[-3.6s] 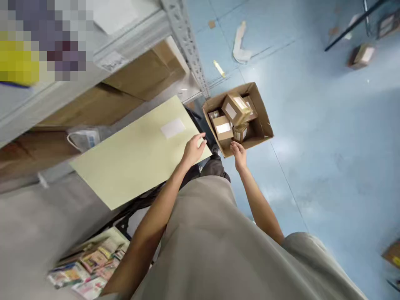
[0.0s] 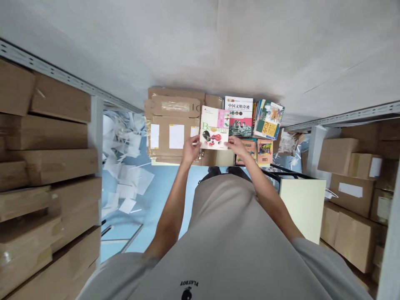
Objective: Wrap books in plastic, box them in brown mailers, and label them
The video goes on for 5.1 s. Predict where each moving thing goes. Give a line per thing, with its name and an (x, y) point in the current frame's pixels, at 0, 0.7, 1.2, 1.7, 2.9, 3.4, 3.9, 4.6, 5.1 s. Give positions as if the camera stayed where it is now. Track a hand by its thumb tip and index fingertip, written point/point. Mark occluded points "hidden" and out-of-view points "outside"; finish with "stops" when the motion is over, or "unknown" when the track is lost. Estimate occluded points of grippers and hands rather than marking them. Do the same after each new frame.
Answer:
white and pink paperback book: (214, 128) (201, 137) (226, 119) (235, 119) (189, 158) (189, 131) (187, 132) (187, 132) (182, 138)
brown cardboard mailer with white labels: (174, 131) (174, 131) (174, 131) (174, 128) hidden hidden (179, 146) (176, 148) (175, 143)
left hand: (200, 143)/(201, 136) (180, 152)/(181, 144) (199, 138)/(187, 129) (186, 139)/(189, 141) unknown
right hand: (221, 142)/(224, 141) (207, 149)/(213, 148) (231, 138)/(234, 136) (241, 139)/(243, 137) (197, 140)/(197, 138) (208, 126)/(205, 125) (205, 126)/(199, 124) (208, 125)/(202, 125) (206, 128)/(200, 130)

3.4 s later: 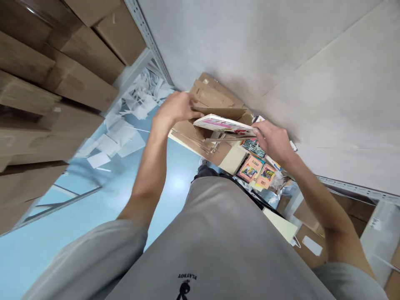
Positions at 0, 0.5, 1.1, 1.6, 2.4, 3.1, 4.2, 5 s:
white and pink paperback book: (225, 126) (225, 125) (221, 126) (221, 128) (249, 92) (277, 192) outside outside
brown cardboard mailer with white labels: hidden (214, 132) (212, 132) (217, 129) (216, 128) (219, 122) outside outside
right hand: (254, 131)/(248, 128) (253, 129)/(247, 124) (248, 130)/(241, 127) (252, 131)/(244, 130) (301, 111)/(288, 99) (286, 206)/(280, 204) outside outside

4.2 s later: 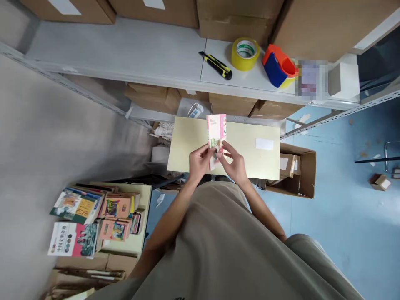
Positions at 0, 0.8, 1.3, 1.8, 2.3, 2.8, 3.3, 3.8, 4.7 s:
white and pink paperback book: (217, 138) (221, 135) (225, 136) (223, 141) (228, 140) (220, 145) (221, 158) (215, 148) (215, 137)
left hand: (218, 148)/(217, 148) (212, 142)/(212, 143) (223, 150)/(221, 141) (213, 149)/(212, 150) (226, 155)/(222, 148) (211, 153)/(208, 151) (204, 156)/(198, 154) (204, 152)/(203, 155) (217, 148)/(213, 139)
right hand: (217, 152)/(220, 142) (233, 136)/(232, 133) (229, 142)/(224, 139) (235, 146)/(231, 141) (228, 146)/(228, 144) (230, 153)/(228, 148) (231, 157)/(230, 144) (233, 150)/(233, 151) (223, 149)/(221, 140)

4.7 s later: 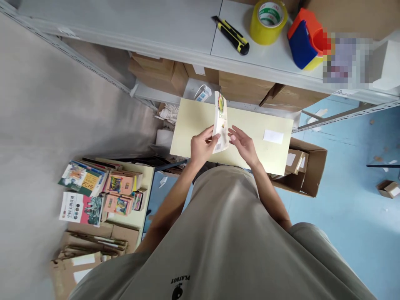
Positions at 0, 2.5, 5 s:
white and pink paperback book: (221, 122) (191, 117) (191, 117)
right hand: (229, 137)/(227, 127) (155, 140)/(156, 141) (168, 140)/(167, 141)

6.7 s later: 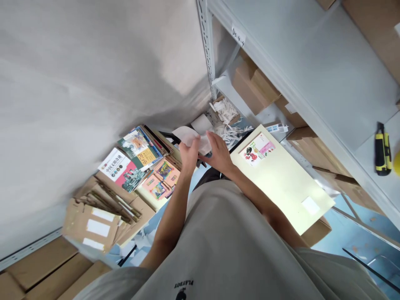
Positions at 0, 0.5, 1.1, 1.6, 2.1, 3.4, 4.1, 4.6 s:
white and pink paperback book: (258, 150) (258, 150) (258, 150) (258, 150) (258, 150) (258, 150) (256, 148) (300, 173)
translucent plastic wrap sheet: (194, 140) (197, 135) (202, 128) (307, 181) (307, 205) (269, 183) (264, 180) (269, 183)
left hand: (199, 133)/(196, 138) (182, 131)/(179, 141) (186, 129)/(178, 127) (281, 225)/(274, 216) (324, 245)/(325, 246) (246, 168)/(248, 163) (252, 145)/(253, 140) (295, 171)/(292, 168)
right hand: (200, 153)/(202, 133) (216, 129)/(209, 128) (222, 115)/(222, 116) (361, 159)/(328, 140) (348, 218)/(340, 212) (260, 173)/(257, 174) (248, 162)/(248, 162) (256, 167)/(255, 167)

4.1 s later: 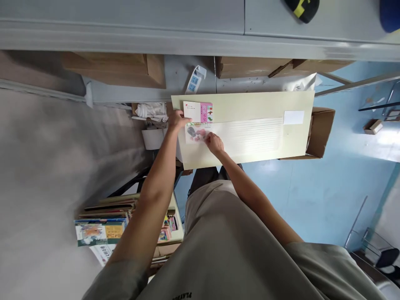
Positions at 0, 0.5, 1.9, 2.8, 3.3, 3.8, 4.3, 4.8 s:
white and pink paperback book: (198, 121) (243, 113) (250, 134) (251, 132) (252, 132) (254, 131) (254, 134) (238, 135)
translucent plastic wrap sheet: (234, 140) (242, 137) (235, 139) (235, 139) (233, 135) (235, 131) (233, 134) (217, 138)
left hand: (192, 122)/(187, 117) (232, 118)/(228, 118) (245, 132)/(240, 131) (250, 137)/(241, 132) (250, 139)/(241, 132) (268, 143)/(262, 136) (263, 147)/(264, 137) (240, 150)/(240, 151)
right hand: (206, 140)/(205, 140) (216, 138)/(215, 139) (278, 141)/(278, 144) (254, 144)/(251, 145) (262, 127)/(262, 125) (262, 123)/(265, 125) (264, 126)/(257, 128) (238, 128)/(236, 119)

